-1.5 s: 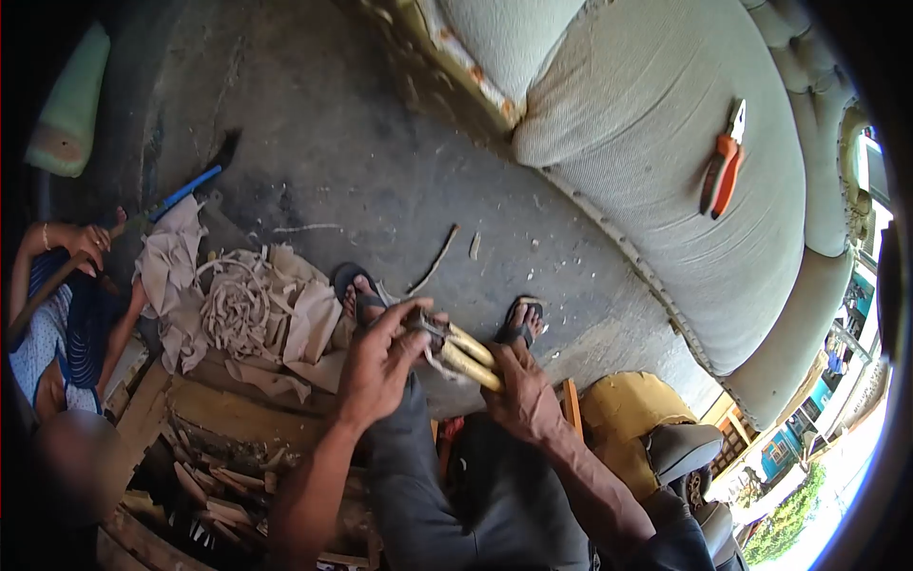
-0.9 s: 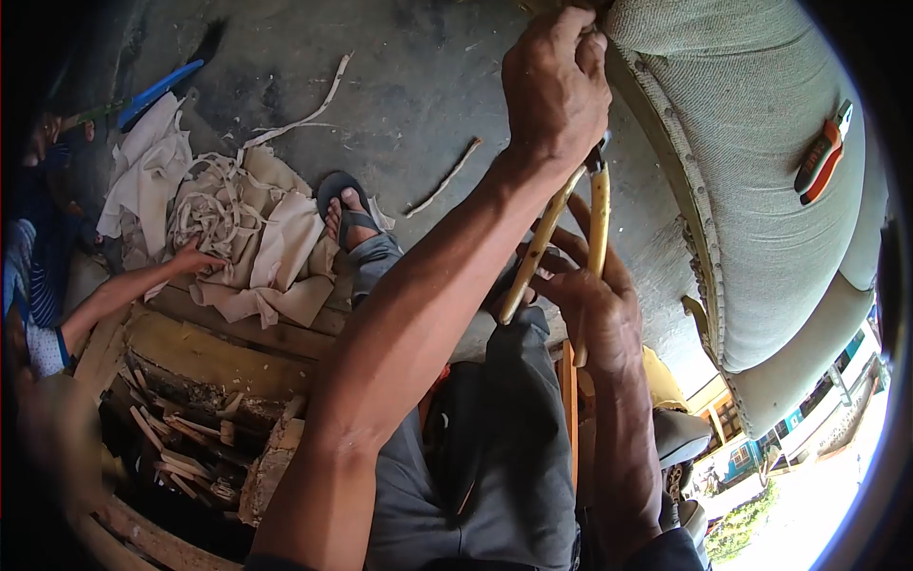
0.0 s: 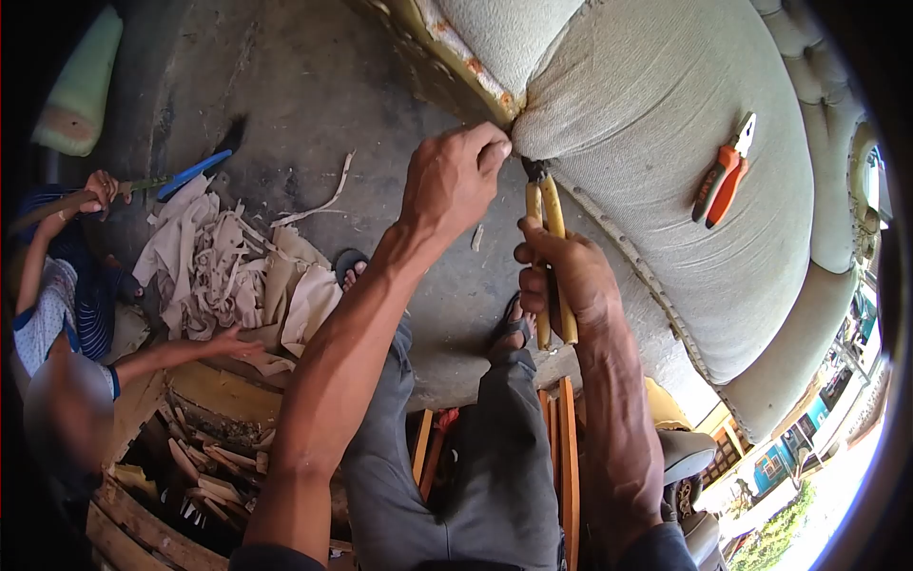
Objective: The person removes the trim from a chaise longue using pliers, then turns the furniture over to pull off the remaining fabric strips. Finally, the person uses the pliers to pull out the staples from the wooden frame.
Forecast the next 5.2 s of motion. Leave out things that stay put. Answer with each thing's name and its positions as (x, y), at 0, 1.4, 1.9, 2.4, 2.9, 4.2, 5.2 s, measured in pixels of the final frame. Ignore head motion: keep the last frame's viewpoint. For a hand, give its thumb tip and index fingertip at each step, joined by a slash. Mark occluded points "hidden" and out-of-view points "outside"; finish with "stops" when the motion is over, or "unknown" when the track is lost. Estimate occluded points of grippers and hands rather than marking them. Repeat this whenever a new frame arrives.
yellow-handled pincers: (546, 236) (518, 226) (569, 214) (551, 251) (519, 249) (582, 303) (555, 284)
beige fabric trim strip: hidden hidden (526, 176) (535, 172) hidden (569, 246) (555, 200)
left hand: (507, 143)/(499, 141) (561, 99)/(583, 92) (556, 114)/(590, 97) (571, 98)/(593, 100) (553, 153)/(584, 115) (556, 154)/(593, 102) (538, 211)/(530, 192)
right hand: (537, 212)/(529, 222) (515, 182)/(503, 195) (569, 241)/(575, 232) (542, 306)/(540, 304) (517, 275)/(501, 238) (576, 337)/(565, 315) (561, 302)/(538, 269)

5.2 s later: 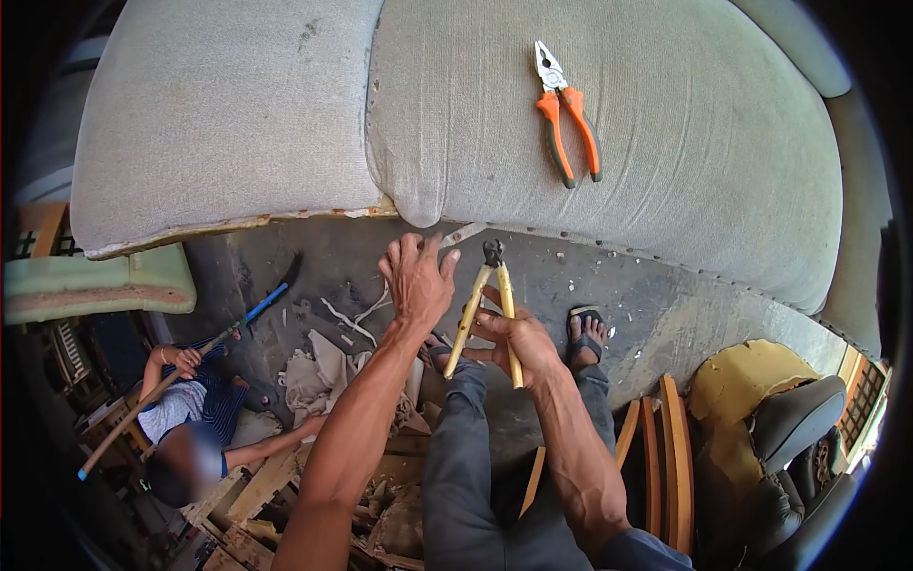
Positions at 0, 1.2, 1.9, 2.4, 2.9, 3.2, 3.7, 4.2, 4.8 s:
yellow-handled pincers: (489, 300) (530, 288) (560, 329) (563, 323) (592, 353) (659, 414) (616, 309) (663, 338) (637, 433)
beige fabric trim strip: (462, 234) (497, 248) (538, 274) (547, 276) (570, 292) (655, 331) (640, 295) (691, 311) (571, 423)
left hand: (451, 251)/(437, 241) (497, 263)/(488, 272) (536, 306)/(533, 312) (536, 300)/(527, 312) (552, 324)/(535, 333) (649, 385)/(627, 399) (687, 370)/(673, 372) (737, 368)/(723, 398) (554, 466)/(522, 467)
right hand: (483, 314)/(482, 293) (521, 305)/(511, 304) (548, 335)/(540, 339) (545, 334)/(550, 345) (576, 377)/(579, 376) (649, 443)/(636, 429) (606, 322)/(587, 312) (651, 340)/(649, 346) (636, 457)/(637, 428)

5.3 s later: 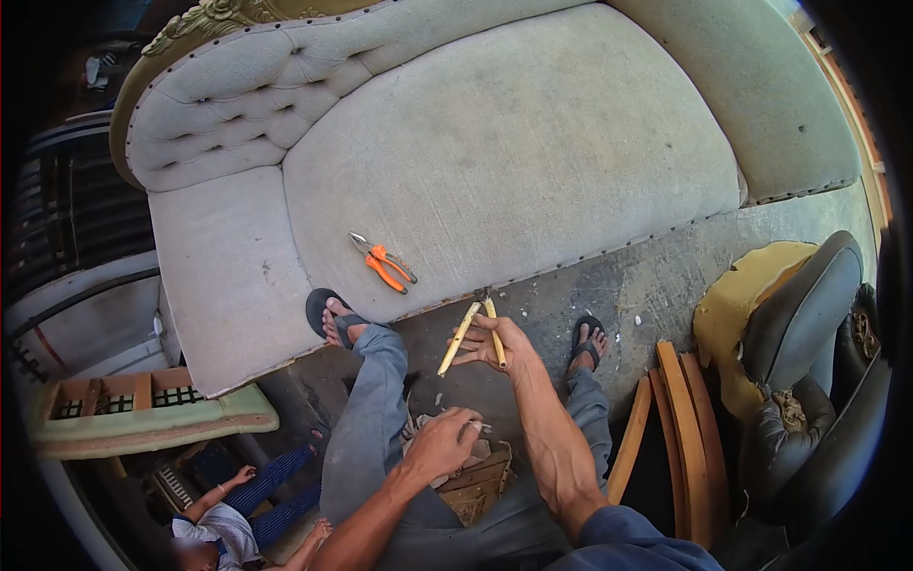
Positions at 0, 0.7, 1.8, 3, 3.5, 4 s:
yellow-handled pincers: (479, 325) (480, 320) (502, 391) (465, 318) (487, 325) (483, 333)
left hand: (476, 422)/(478, 417) (466, 384)/(466, 372) (481, 407)/(479, 389) (469, 409)/(471, 393) (464, 402)/(467, 386) (469, 406)/(474, 386)
right hand: (479, 312)/(467, 316) (481, 303)/(472, 308) (494, 396)/(500, 380) (466, 330)/(469, 303) (485, 299)/(477, 300) (475, 300)/(474, 304)

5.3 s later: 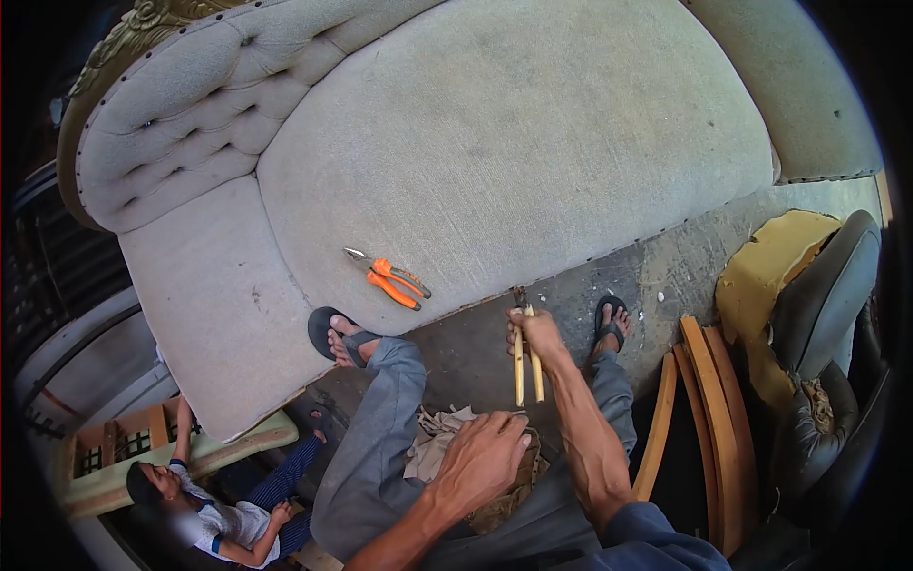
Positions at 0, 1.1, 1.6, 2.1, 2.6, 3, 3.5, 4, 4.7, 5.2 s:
yellow-handled pincers: (525, 343) (530, 338) (538, 348) (525, 305) (540, 332) (515, 325) (605, 373) (626, 352) (658, 471) (676, 429)
beige fabric trim strip: hidden (521, 292) (529, 290) (523, 292) (534, 287) (521, 291) (605, 297) (609, 276) (678, 434) (681, 401)
left hand: (523, 440)/(520, 421) (538, 140)/(534, 93) (537, 143)/(533, 95) (538, 141)/(535, 96) (537, 141)/(532, 95) (536, 147)/(532, 100) (533, 159)/(531, 113) unknown
right hand: (512, 310)/(508, 319) (520, 320)/(516, 315) (524, 306)/(521, 314) (521, 297)/(523, 293) (538, 289)/(522, 303) (509, 305)/(507, 308) (595, 340)/(599, 336) (608, 321)/(610, 320) (660, 461)/(665, 450) (673, 424)/(670, 418)

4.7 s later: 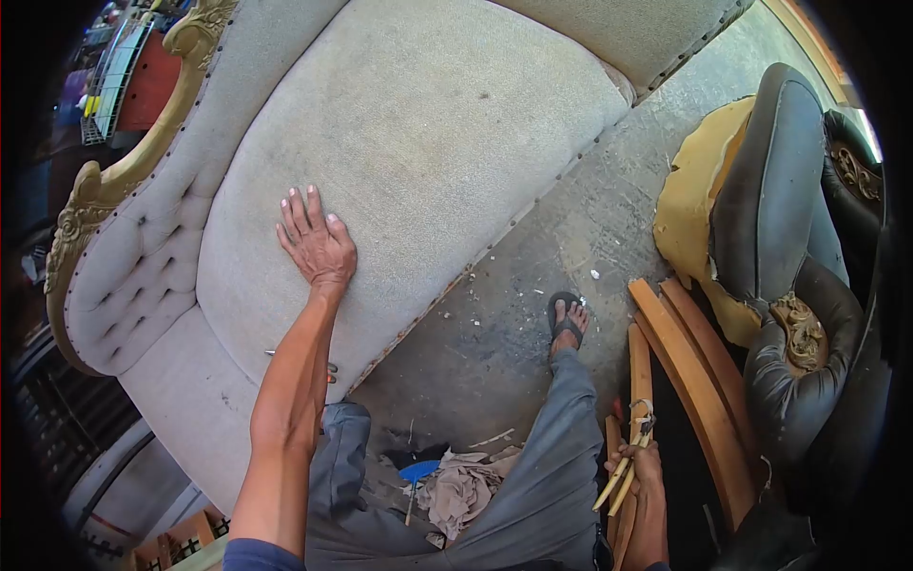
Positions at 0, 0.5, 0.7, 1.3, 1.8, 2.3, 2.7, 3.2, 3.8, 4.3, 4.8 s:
yellow-handled pincers: (629, 460) (625, 414) (563, 369) (474, 313) (471, 324) (520, 341) (501, 333) (497, 304) (486, 286) (493, 298) (486, 293)
beige fabric trim strip: (642, 414) (624, 382) (556, 279) hidden hidden hidden hidden hidden hidden hidden hidden
left hand: (332, 215)/(311, 183) (434, 186)/(399, 146) stops
right hand: (625, 450)/(632, 436) (617, 411)/(617, 404) (556, 369)/(554, 359) (470, 286)/(458, 292) (454, 286)/(452, 297) (505, 320)/(507, 314) (487, 310)/(490, 305) (482, 269)/(479, 271) (478, 276)/(479, 274) (487, 251)/(476, 271) (480, 277)/(488, 278)

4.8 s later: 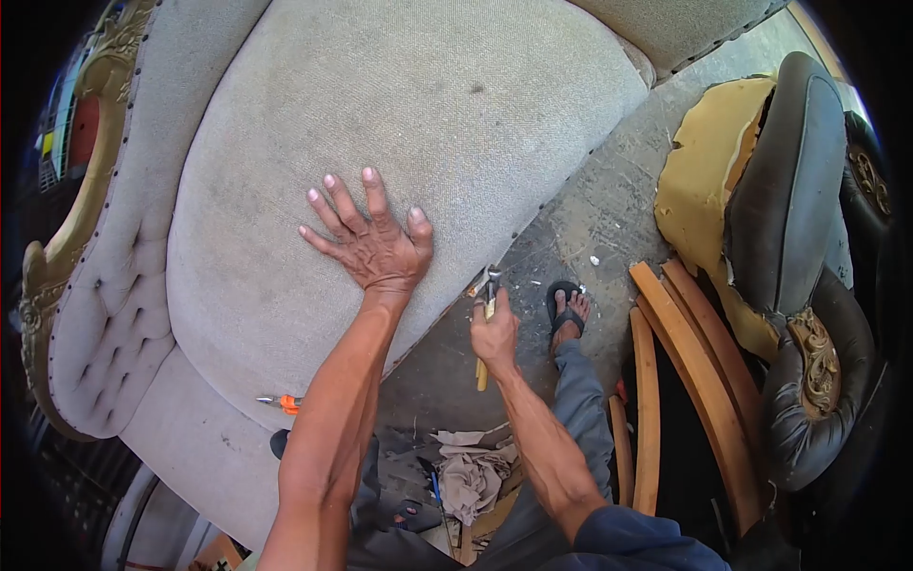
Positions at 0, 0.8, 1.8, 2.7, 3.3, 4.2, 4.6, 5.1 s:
yellow-handled pincers: (488, 314) (528, 317) (513, 316) (511, 287) (529, 319) (514, 314) (512, 293) (536, 282)
beige fabric trim strip: (478, 285) (483, 281) (503, 257) (502, 255) (507, 252) (506, 250) (507, 246) (517, 245)
left hand: (412, 210)/(370, 164) (409, 208)/(368, 165) (495, 275)/(484, 273) (486, 284)/(490, 264) (498, 255)/(486, 253) (496, 245)/(489, 238) (498, 247)/(494, 240) (526, 236)/(507, 232)
right hand: (479, 296)/(488, 295) (509, 288)/(504, 289) (500, 282)/(492, 280) (503, 262)/(507, 258) (528, 314)/(511, 281) (499, 269)/(497, 273) (503, 272)/(508, 270) (541, 242)/(524, 240)

